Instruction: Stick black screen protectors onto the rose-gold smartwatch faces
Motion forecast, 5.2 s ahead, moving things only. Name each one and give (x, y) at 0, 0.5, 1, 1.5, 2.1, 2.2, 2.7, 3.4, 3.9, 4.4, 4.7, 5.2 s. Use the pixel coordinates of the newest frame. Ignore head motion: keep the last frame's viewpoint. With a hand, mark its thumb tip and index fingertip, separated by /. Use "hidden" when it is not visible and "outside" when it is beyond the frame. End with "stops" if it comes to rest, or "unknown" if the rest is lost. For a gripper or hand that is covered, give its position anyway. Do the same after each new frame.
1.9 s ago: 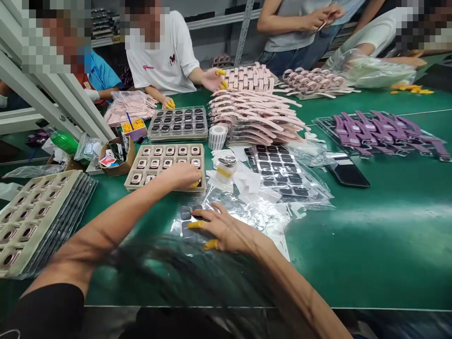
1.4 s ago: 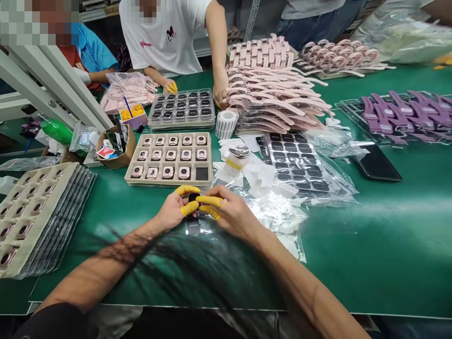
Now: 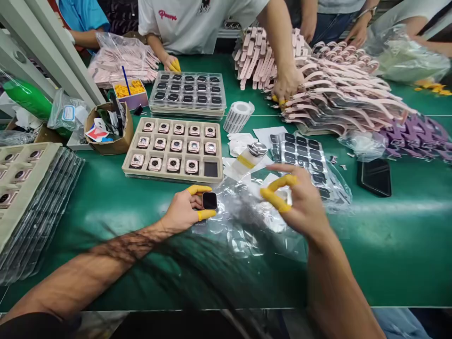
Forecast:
rose-gold smartwatch body: (209, 201) (209, 199) (210, 204) (210, 203) (205, 192) (202, 191) (208, 194) (203, 192) (203, 191) (206, 194) (210, 206) (213, 207)
black screen protector: hidden hidden hidden hidden hidden hidden hidden (197, 226) (196, 224) (200, 266) (220, 197) (214, 207)
crumpled white wiping cloth: hidden (214, 183) (220, 199) (235, 196) (249, 196) hidden hidden hidden hidden hidden hidden hidden
left hand: (217, 217)/(211, 194) (219, 217)/(210, 196) (217, 218)/(211, 196) (216, 217)/(210, 197) (217, 212)/(205, 188) (215, 208)/(203, 186) (219, 215)/(213, 189) (214, 207)/(207, 189) (214, 206)/(207, 190) (217, 215)/(208, 191) (220, 221)/(215, 198) (219, 222)/(215, 198)
right hand: (249, 189)/(254, 192) (224, 189)/(227, 194) (218, 196)/(211, 195) (220, 194)/(217, 195) (233, 198)/(234, 192) (216, 214)/(216, 203) (207, 216)/(201, 215) (198, 228)/(199, 216) (204, 222)/(197, 222) (218, 252)/(207, 262) (224, 200)/(228, 197) (214, 204)/(219, 200)

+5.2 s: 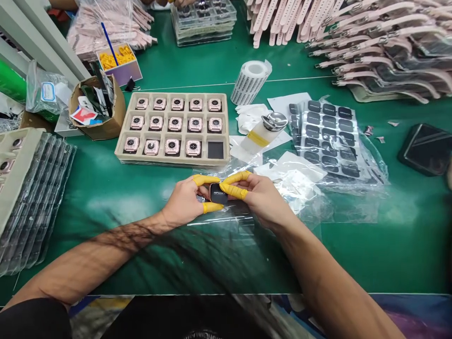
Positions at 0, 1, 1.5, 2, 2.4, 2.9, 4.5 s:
rose-gold smartwatch body: (218, 193) (215, 194) (210, 143) (214, 150) stops
rose-gold smartwatch body: (194, 148) (194, 148) (191, 147) (189, 146) (198, 180) (205, 188) (176, 173)
black screen protector: (219, 193) (216, 194) (210, 143) (214, 149) stops
left hand: (224, 209)/(220, 182) (226, 212)/(220, 184) (213, 136)/(209, 139) (187, 148)/(185, 149) (209, 181)/(202, 158) (212, 207)/(204, 177) (193, 187)/(177, 163)
right hand: (218, 190)/(224, 184) (216, 187)/(221, 178) (208, 215)/(203, 198) (201, 210)/(197, 183) (229, 191)/(213, 175) (239, 184)/(237, 193) (219, 182)/(222, 169)

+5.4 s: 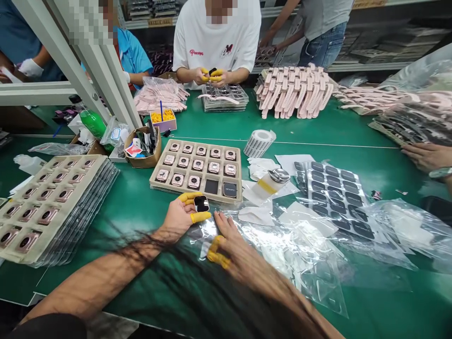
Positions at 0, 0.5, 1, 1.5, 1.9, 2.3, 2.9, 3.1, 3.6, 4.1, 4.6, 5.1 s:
rose-gold smartwatch body: (201, 203) (215, 223) (216, 225) (215, 221) (213, 187) stops
rose-gold smartwatch body: (194, 182) (194, 182) (194, 182) (194, 182) (194, 182) (194, 182) (222, 224) (212, 214) (215, 221) (215, 222) (191, 202) (190, 202)
black screen protector: hidden (219, 226) (217, 224) (215, 220) (213, 187) stops
black screen protector: hidden hidden hidden hidden hidden hidden hidden hidden hidden hidden (203, 220) (197, 243)
crumpled white wiping cloth: hidden hidden hidden hidden hidden hidden hidden hidden (234, 219) (228, 209) hidden hidden
left hand: (215, 221)/(202, 197) (219, 239)/(218, 216) (222, 240)/(220, 219) (221, 231)/(218, 216) (214, 178)/(213, 177) (192, 182)/(194, 181) (226, 234)/(220, 217) (221, 222)/(212, 208) (221, 241)/(216, 215) (220, 240)/(213, 216) (200, 219)/(192, 195) (200, 215)/(193, 196)

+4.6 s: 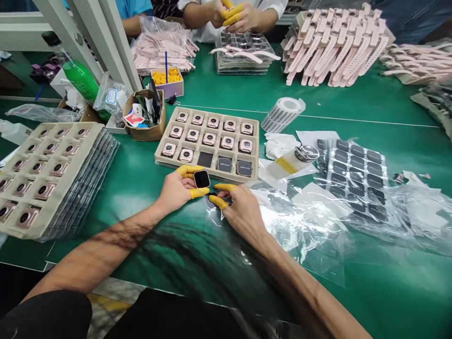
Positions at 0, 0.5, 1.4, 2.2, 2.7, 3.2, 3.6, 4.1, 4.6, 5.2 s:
rose-gold smartwatch body: (202, 179) (200, 179) (215, 207) (215, 206) (202, 162) (203, 160) stops
rose-gold smartwatch body: (186, 154) (186, 154) (186, 154) (186, 154) (185, 153) (184, 152) (183, 151) (228, 195) (219, 193) (216, 194)
black screen protector: (211, 199) (206, 221) (217, 206) (216, 206) (202, 162) (203, 159) stops
white square wipe: hidden hidden hidden hidden (251, 197) (251, 197) (251, 197) (251, 197) (251, 197) (237, 199)
left hand: (210, 197)/(201, 172) (209, 194)/(202, 173) (217, 222)/(220, 200) (217, 223)/(220, 201) (209, 157)/(200, 157) unknown
right hand: (213, 196)/(213, 191) (220, 227)/(211, 227) (218, 206)/(223, 203) (216, 205)/(223, 201) (215, 198)/(215, 195) (214, 204)/(211, 203) (214, 207)/(212, 206) (228, 202)/(224, 192) (248, 207)/(252, 202) (246, 200)/(248, 204)

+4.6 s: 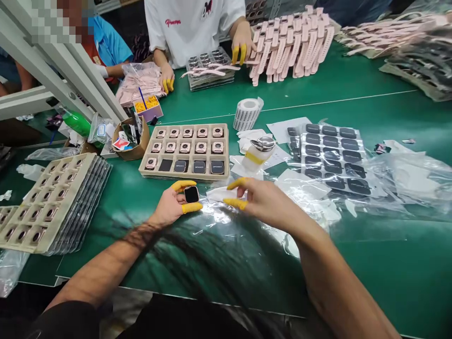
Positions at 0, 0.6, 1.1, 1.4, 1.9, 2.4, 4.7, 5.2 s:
rose-gold smartwatch body: (191, 194) (193, 195) (197, 199) (198, 201) (199, 205) (195, 200) (187, 222) (147, 169)
white square wipe: (219, 195) (216, 198) (198, 199) (198, 200) (202, 212) hidden hidden hidden
clear sheet of black screen protectors: (333, 160) (333, 160) (333, 160) (333, 160) (333, 160) (333, 160) (435, 60) (187, 209)
left hand: (202, 209)/(194, 186) (202, 209)/(195, 190) (204, 214)/(201, 196) (204, 213)/(202, 195) (202, 217)/(204, 198) (200, 213)/(200, 196) (189, 232)/(198, 225) (162, 171)/(151, 162)
right hand: (226, 203)/(229, 198) (223, 196)/(224, 200) (200, 198)/(198, 200) (202, 198)/(202, 199) (201, 201)/(203, 202) (356, 151)/(364, 149) outside (199, 194)/(212, 202)

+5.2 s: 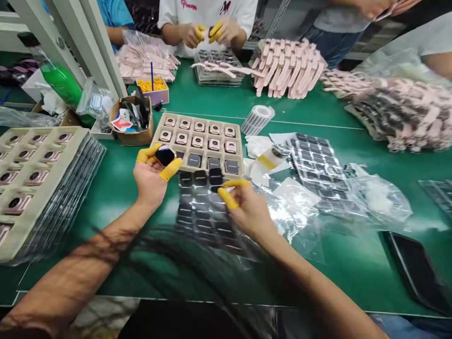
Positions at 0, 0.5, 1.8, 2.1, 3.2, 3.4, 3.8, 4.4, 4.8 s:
rose-gold smartwatch body: (165, 156) (202, 186) (209, 197) (209, 199) (211, 202) stops
black screen protector: hidden (211, 253) (216, 255) (229, 201) (240, 189) (239, 188) (236, 186) (217, 199) (210, 202)
clear sheet of black screen protectors: (205, 207) (191, 223) stops
left hand: (188, 161)/(168, 149) (210, 198)/(201, 179) (214, 212)/(210, 191) (214, 213)/(212, 192) (214, 214)/(215, 194) (214, 214)/(215, 195) (215, 215)/(212, 194) (213, 214)/(210, 191) (211, 214)/(212, 194)

